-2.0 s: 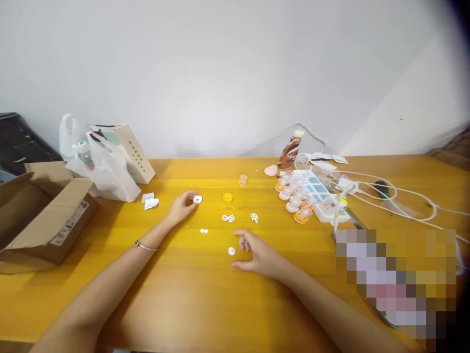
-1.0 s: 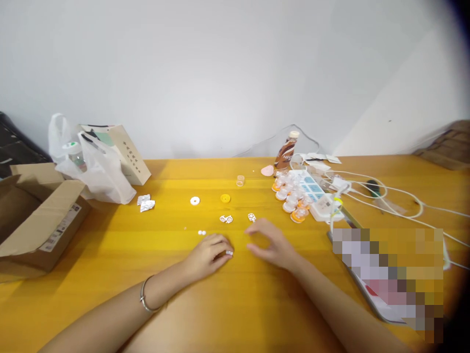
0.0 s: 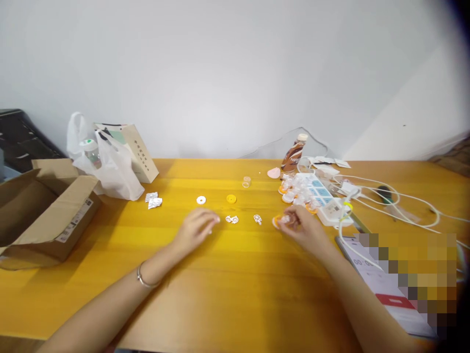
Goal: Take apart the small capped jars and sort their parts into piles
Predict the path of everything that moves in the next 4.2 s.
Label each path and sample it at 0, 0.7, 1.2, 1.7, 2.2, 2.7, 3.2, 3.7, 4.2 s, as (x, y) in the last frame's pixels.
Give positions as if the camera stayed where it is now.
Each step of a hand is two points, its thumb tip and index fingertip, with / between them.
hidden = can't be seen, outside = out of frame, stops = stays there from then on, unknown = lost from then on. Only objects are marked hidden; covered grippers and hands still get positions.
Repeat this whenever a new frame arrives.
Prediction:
small white disc: (218, 219) (180, 209) stops
orange jar cap: (280, 222) (244, 259) (244, 257) (241, 252) (239, 253) stops
clear jar cup: (286, 220) (246, 257) (246, 256) (243, 249) (241, 252) stops
left hand: (213, 223)/(218, 221) (180, 209)/(181, 208) (184, 203)/(184, 203) (246, 270)/(237, 254) (238, 265)/(232, 254) (235, 268)/(232, 256) (236, 266)/(232, 254) (238, 268)/(232, 255) (241, 267)/(231, 255)
right hand: (281, 221)/(285, 216) (248, 264)/(243, 258) (244, 264)/(243, 255) (237, 263)/(244, 251) (228, 258)/(244, 254) (239, 262)/(238, 259) (232, 257)/(245, 255) (233, 259)/(242, 241) (230, 271)/(238, 238)

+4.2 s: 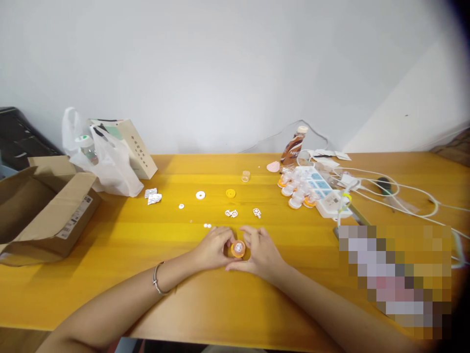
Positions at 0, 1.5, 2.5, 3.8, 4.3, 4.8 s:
orange jar cap: (238, 249) (237, 240) stops
clear jar cup: (239, 247) (238, 239) (251, 217) (255, 174) stops
left hand: (240, 260)/(231, 248) (236, 249)/(231, 242) (236, 250)/(233, 242) unknown
right hand: (229, 263)/(238, 231) (237, 243)/(237, 228) (247, 219)/(255, 217) (255, 178)/(253, 171) (254, 179)/(255, 169) (252, 222)/(246, 211)

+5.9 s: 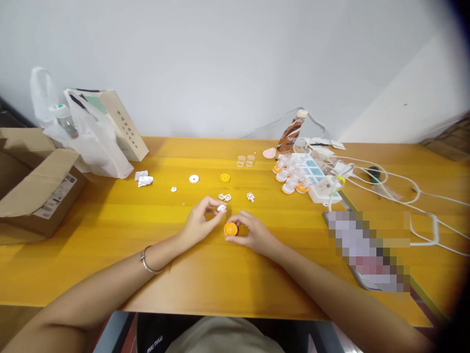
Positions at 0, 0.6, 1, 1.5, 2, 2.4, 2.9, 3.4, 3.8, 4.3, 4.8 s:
white basket holder stem: (222, 208) (226, 205) (228, 211) (228, 213) (227, 211) (225, 211) (230, 217) (232, 217) (228, 212) stops
pair of white slotted basket flaps: (225, 197) (225, 197) (225, 197) (225, 197) (225, 197) (225, 197) (225, 197) (232, 194) (237, 195) stops
left hand: (224, 213)/(223, 209) (229, 210)/(230, 203) (227, 213)/(232, 207) (226, 214)/(229, 211) (226, 213)/(227, 213) (225, 213)/(224, 211) (227, 218)/(230, 213) (227, 219)/(231, 214) (227, 214)/(229, 210) stops
right hand: (227, 239)/(229, 227) (230, 205)/(228, 206) (229, 207)/(228, 210) (228, 211)/(225, 211) (234, 208)/(229, 205) (253, 202)/(250, 191) (253, 200)/(246, 189) (231, 207)/(221, 198) (231, 203)/(226, 203) (228, 211)/(224, 206) (229, 209)/(226, 204)

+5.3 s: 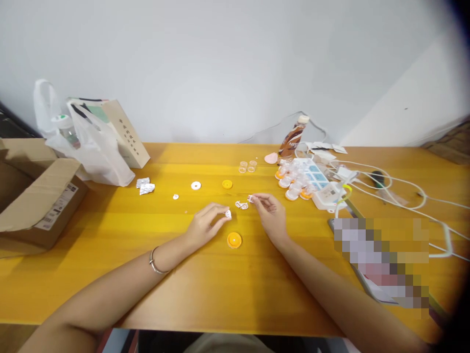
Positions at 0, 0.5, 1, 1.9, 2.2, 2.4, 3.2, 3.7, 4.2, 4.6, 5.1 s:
white slotted basket flap: (251, 198) (238, 207) hidden hidden hidden hidden hidden hidden hidden hidden hidden
left hand: (226, 220)/(230, 211) (228, 218)/(231, 208) (227, 214)/(230, 204) (231, 217)/(230, 217) (230, 216)/(230, 218) (230, 217)/(231, 218) (229, 216)/(228, 216) (229, 213)/(227, 211) (232, 222)/(233, 213) (232, 221)/(232, 215) (235, 224)/(234, 218)
right hand: (251, 200)/(250, 197) (238, 205)/(236, 203) (236, 216)/(229, 207) (233, 223)/(232, 215) (230, 227)/(230, 219) (231, 223)/(231, 220) (232, 219)/(235, 219) (234, 215)/(234, 214) (235, 221)/(233, 217) (238, 222)/(230, 221) (241, 224)/(232, 226)

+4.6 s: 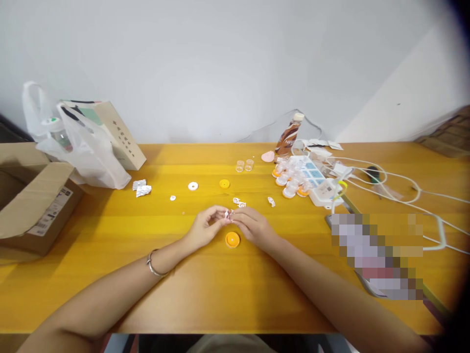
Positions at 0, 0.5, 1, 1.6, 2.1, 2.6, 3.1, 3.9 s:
white basket holder stem: (227, 215) (228, 217) (221, 210) (222, 207) (224, 210) (228, 219) (269, 196) (265, 203)
left hand: (230, 220)/(229, 215) (233, 224)/(231, 218) (225, 215)/(224, 210) (226, 213)/(226, 206) (226, 217)/(228, 208) (227, 220)/(228, 205) (228, 226)/(234, 220) (234, 253)/(236, 232)
right hand: (236, 222)/(228, 221) (238, 223)/(230, 226) (249, 204)/(245, 203) (236, 209)/(231, 208) (235, 211)/(230, 206) (233, 219)/(227, 215) (269, 195)/(269, 195) (257, 207)/(256, 202)

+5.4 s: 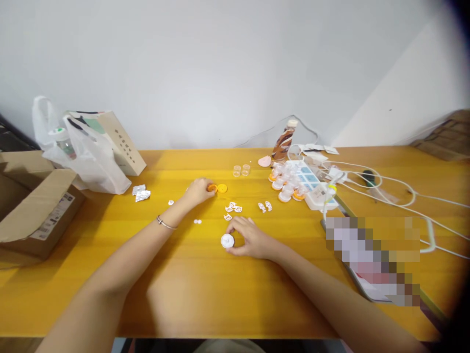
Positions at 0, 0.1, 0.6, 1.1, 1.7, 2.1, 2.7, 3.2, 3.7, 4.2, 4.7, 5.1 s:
tiny white plug: hidden hidden hidden hidden (222, 239) (191, 213) (196, 217) (197, 217) (197, 217) (197, 217) hidden hidden
left hand: (213, 190)/(213, 191) (216, 191)/(216, 191) (224, 225)/(229, 218) (226, 242)/(226, 241) (223, 239)/(220, 241) (190, 211)/(190, 215) (198, 216)/(199, 219) (227, 242)/(228, 239) (229, 240)/(228, 240) (229, 238)/(226, 239) (198, 219)/(200, 218) (197, 220)/(196, 220)

